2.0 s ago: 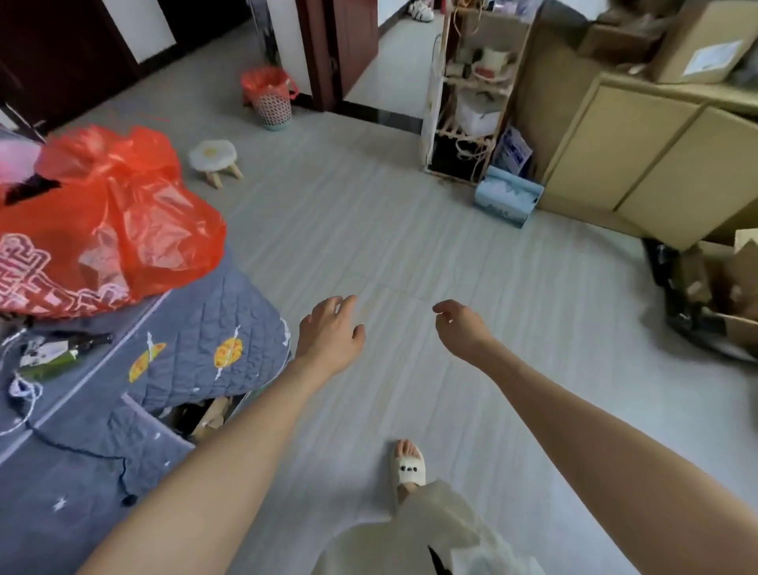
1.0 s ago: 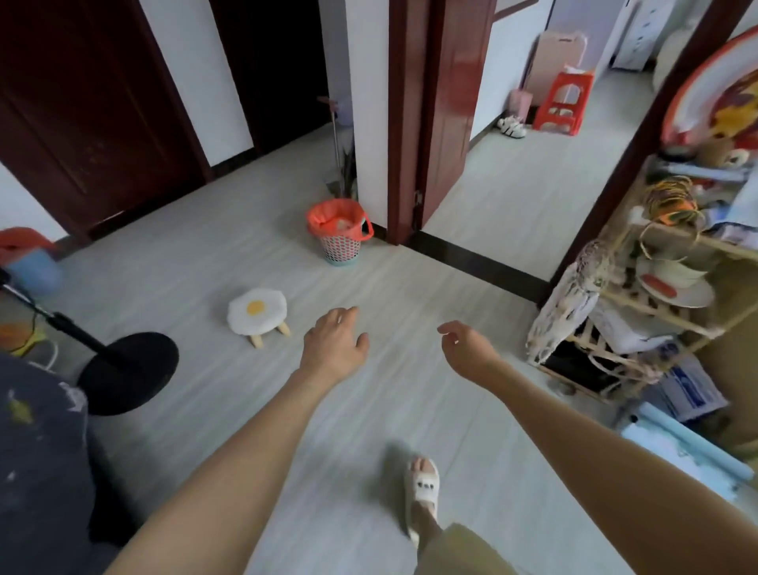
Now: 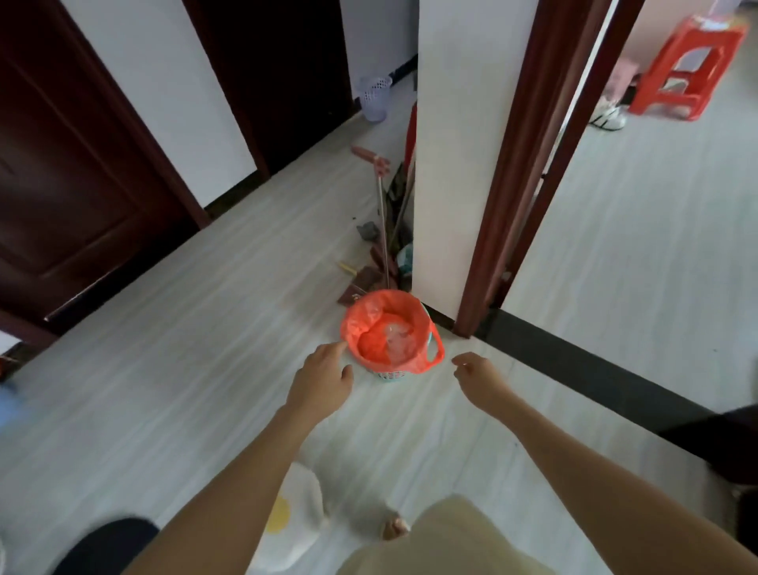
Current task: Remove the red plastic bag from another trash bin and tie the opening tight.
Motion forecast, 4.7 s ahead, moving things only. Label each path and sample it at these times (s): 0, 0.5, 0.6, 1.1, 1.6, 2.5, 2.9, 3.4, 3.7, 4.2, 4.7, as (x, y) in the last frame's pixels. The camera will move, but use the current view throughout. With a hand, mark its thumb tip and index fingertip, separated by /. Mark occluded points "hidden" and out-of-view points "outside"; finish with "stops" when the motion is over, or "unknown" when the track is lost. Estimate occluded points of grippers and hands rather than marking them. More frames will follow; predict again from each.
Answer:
red plastic trash bag: (388, 332) (388, 332) (388, 332) (388, 332) (395, 342) (379, 347) (382, 341) (392, 330) (389, 323) (381, 303) (373, 309)
left hand: (348, 365)/(342, 341) (367, 268)/(369, 264) (367, 265)/(370, 263) (382, 293)/(388, 289) (414, 304)/(410, 303) (355, 318)/(350, 305) (353, 316)/(353, 310) (367, 296)/(364, 289) (382, 294)/(387, 292) (370, 260)/(370, 249) (370, 264)/(376, 247)
right hand: (463, 368)/(453, 360) (427, 289)/(420, 290) (421, 289)/(415, 288) (410, 316)/(418, 307) (424, 313)/(427, 314) (407, 354)/(424, 350) (415, 350)/(417, 348) (428, 335)/(432, 336) (416, 331)/(409, 328) (419, 293)/(414, 289) (422, 294)/(420, 282)

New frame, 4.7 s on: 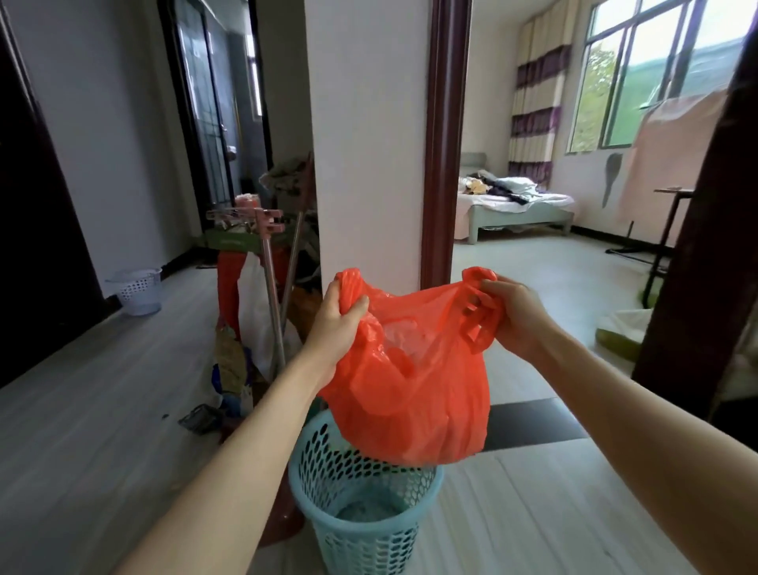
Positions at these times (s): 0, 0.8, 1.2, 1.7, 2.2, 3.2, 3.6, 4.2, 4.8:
red plastic trash bag: (410, 373) outside outside outside outside outside outside outside outside
left hand: (365, 291)/(353, 271) (595, 480)/(595, 493) (662, 509)/(637, 497) (647, 463)/(652, 462) (686, 490)/(691, 505) (625, 531)/(623, 535) (625, 536)/(633, 543) (631, 555)/(639, 555) (634, 546)/(646, 555)
right hand: (478, 288)/(462, 275) (752, 555)/(753, 560) outside outside outside outside outside outside outside

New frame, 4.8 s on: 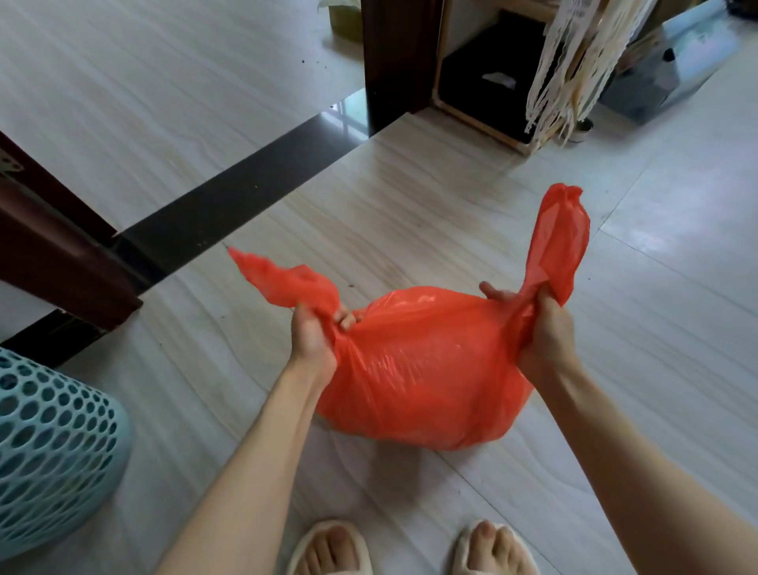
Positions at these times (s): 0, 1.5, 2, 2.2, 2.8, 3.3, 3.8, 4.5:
red plastic trash bag: (424, 370) (428, 376) (420, 375) (425, 372) (416, 375) (412, 379) stops
left hand: (331, 299)/(332, 313) (337, 291)/(349, 319) (363, 300)/(388, 317) (371, 289)/(397, 306) (380, 310)/(388, 318) (395, 304)/(404, 307) (423, 319)/(425, 309) (406, 306)/(397, 306)
right hand: (536, 285)/(499, 288) (494, 318)/(484, 320) (487, 299)/(492, 307) (478, 314)/(470, 308) (464, 312)/(453, 301) (446, 314)/(437, 311) (440, 303)/(429, 296) (432, 314)/(426, 300)

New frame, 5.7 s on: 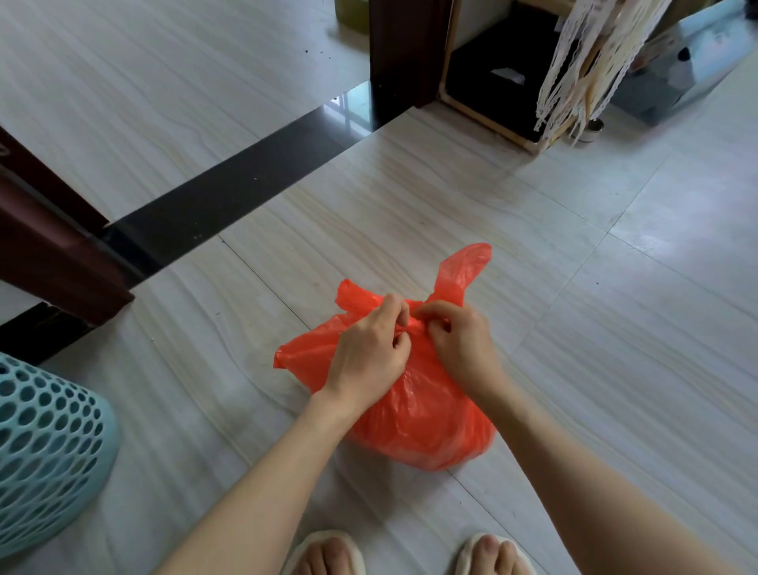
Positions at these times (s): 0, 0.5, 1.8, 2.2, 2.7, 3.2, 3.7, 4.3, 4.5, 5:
red plastic trash bag: (415, 391) (415, 393) (401, 376) (407, 377) (409, 387) (409, 386) (406, 399) (398, 384) (402, 374) (391, 373)
left hand: (402, 329)/(406, 315) (412, 348)/(411, 307) (317, 330)/(343, 344) (381, 332)/(376, 328) (442, 336)/(412, 287) (421, 313)/(417, 353) (414, 325)/(428, 350) (395, 354)/(406, 340) (406, 360)/(409, 360) (375, 379)/(391, 361)
right hand: (435, 320)/(412, 306) (439, 334)/(430, 350) (492, 338)/(480, 326) (468, 329)/(470, 313) (515, 334)/(530, 320) (546, 320)/(545, 297) (474, 300)/(464, 302) (499, 389)/(467, 387) (488, 345)/(450, 318) (429, 372)/(434, 362)

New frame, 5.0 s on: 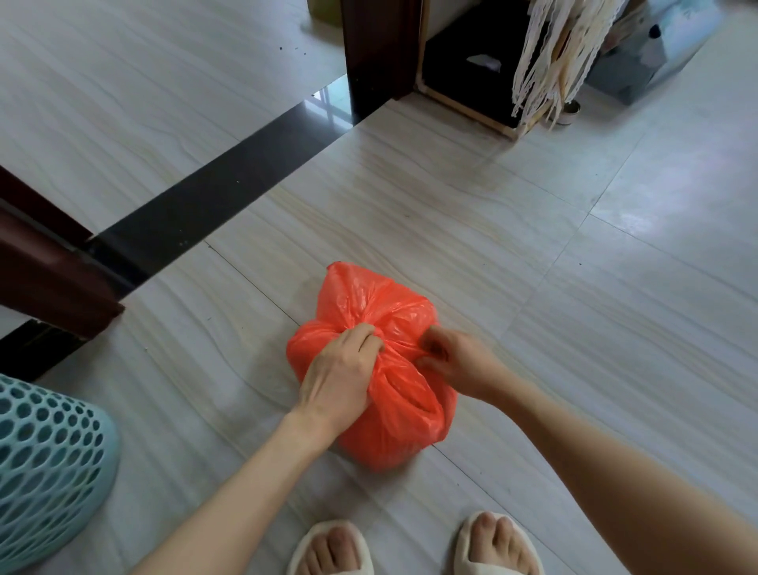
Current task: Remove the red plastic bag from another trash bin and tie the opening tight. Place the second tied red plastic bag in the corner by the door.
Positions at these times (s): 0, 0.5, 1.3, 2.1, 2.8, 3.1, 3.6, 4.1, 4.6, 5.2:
red plastic trash bag: (381, 365) (383, 364) (392, 376) (386, 372) (542, 299) outside hidden hidden hidden hidden
left hand: (365, 371)/(380, 354) (365, 350)/(373, 336) (383, 334)/(366, 335) (334, 313)/(329, 324) (485, 162)/(392, 144) unknown
right hand: (418, 361)/(422, 351) (423, 355)/(428, 370) (392, 326)/(398, 335) (414, 332)/(428, 340) (683, 150)/(712, 177) unknown

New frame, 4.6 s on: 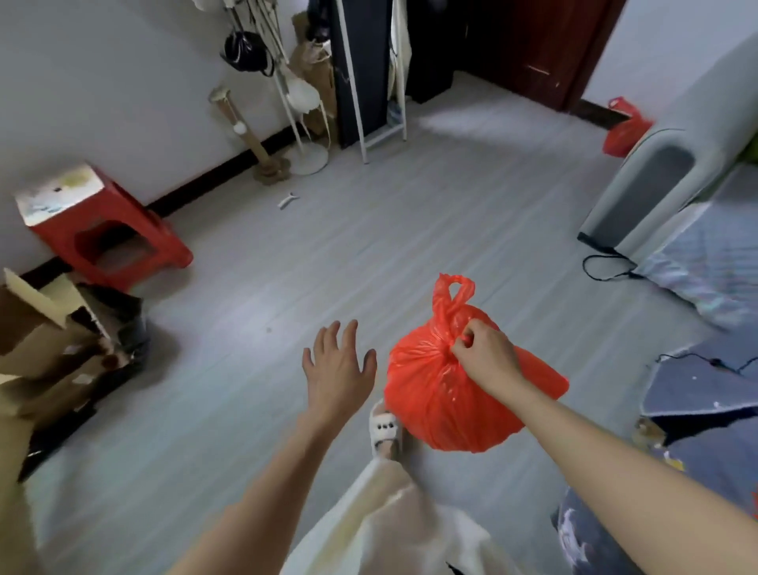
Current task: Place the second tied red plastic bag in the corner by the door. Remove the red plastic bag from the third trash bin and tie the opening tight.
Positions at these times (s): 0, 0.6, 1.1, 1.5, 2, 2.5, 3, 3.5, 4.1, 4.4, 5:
red plastic trash bag: (456, 382) (520, 172) (584, 91) (599, 60) (615, 55) (602, 109) (590, 127) (592, 128) (592, 128) (592, 128) hidden
left hand: (369, 348)/(349, 318) (485, 99)/(478, 85) (554, 10)/(547, 1) outside outside (618, 44)/(638, 25) (610, 55)/(631, 43) (611, 38)/(621, 38) (576, 51)/(587, 62) (540, 76)/(550, 91) (543, 183)/(549, 206)
right hand: (460, 339)/(466, 343) (551, 105)/(554, 111) (609, 23)/(610, 31) outside/(628, 1) (643, 3)/(643, 10) (615, 82)/(617, 76) (600, 100)/(598, 102) (614, 58)/(613, 65) (550, 64)/(552, 76) (490, 85)/(490, 100) (467, 174)/(464, 192)

